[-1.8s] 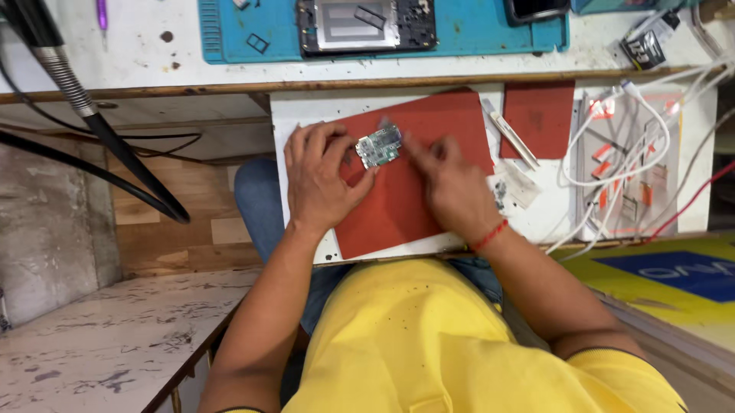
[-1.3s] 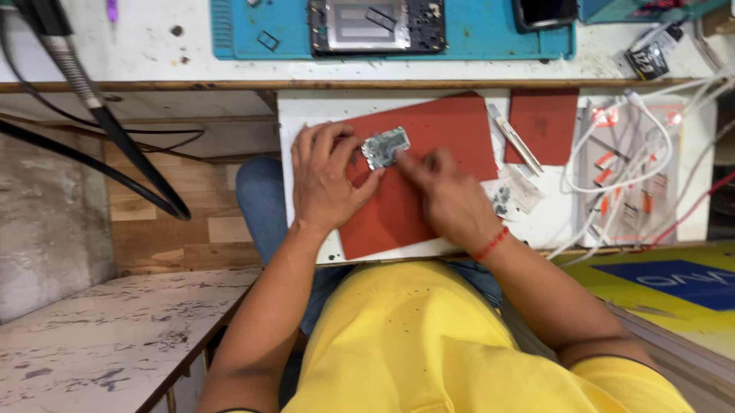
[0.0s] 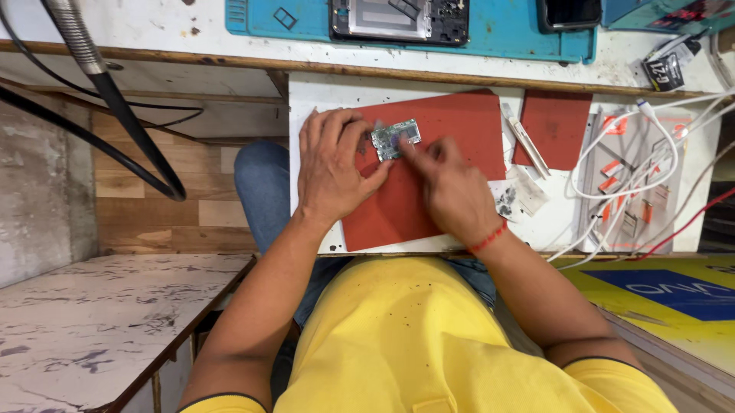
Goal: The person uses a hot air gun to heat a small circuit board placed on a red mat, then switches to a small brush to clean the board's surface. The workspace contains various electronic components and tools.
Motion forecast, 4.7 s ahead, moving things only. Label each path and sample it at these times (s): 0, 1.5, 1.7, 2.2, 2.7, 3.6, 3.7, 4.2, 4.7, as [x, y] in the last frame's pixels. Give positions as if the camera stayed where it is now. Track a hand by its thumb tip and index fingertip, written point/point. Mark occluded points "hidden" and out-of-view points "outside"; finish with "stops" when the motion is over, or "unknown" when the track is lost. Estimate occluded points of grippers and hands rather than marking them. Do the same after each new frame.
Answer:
small purple-handled brush: [396, 139] [406, 123] [415, 135] [405, 156] [415, 143] [395, 158] [399, 147] [406, 141] [403, 139]
right hand: [431, 177]/[400, 145] [444, 175]/[418, 139] [444, 179]/[419, 142] [444, 184]/[414, 145] [444, 183]/[418, 147] [433, 180]/[406, 152] [432, 184]/[405, 153] [438, 186]/[409, 149] [436, 181]/[408, 143]

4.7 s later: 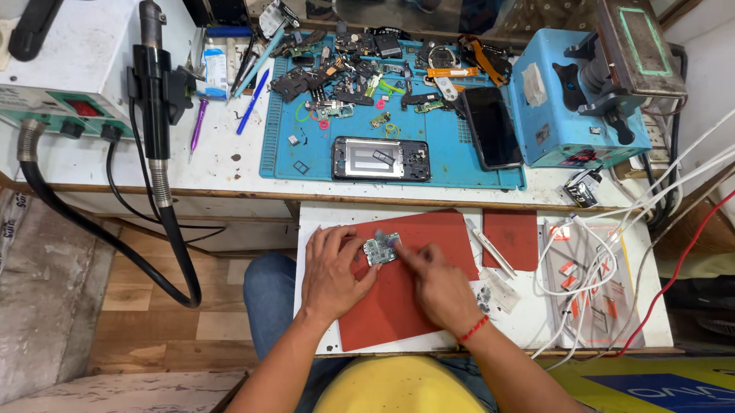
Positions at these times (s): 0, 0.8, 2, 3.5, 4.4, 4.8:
small purple-handled brush: [390, 243] [392, 234] [381, 256] [383, 258] [383, 258] [399, 235]

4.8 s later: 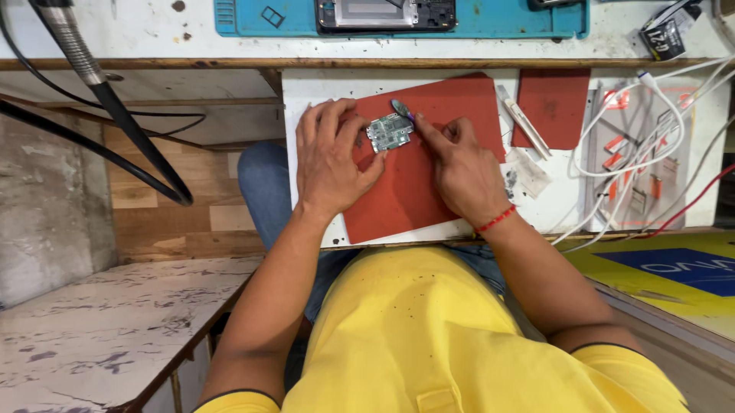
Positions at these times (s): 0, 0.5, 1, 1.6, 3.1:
small purple-handled brush: [409, 116] [418, 124] [396, 142] [383, 154] [392, 134]
right hand: [443, 164]/[415, 132] [447, 170]/[426, 131] [434, 177]/[401, 143] [428, 176]/[395, 149] [430, 162]/[396, 133]

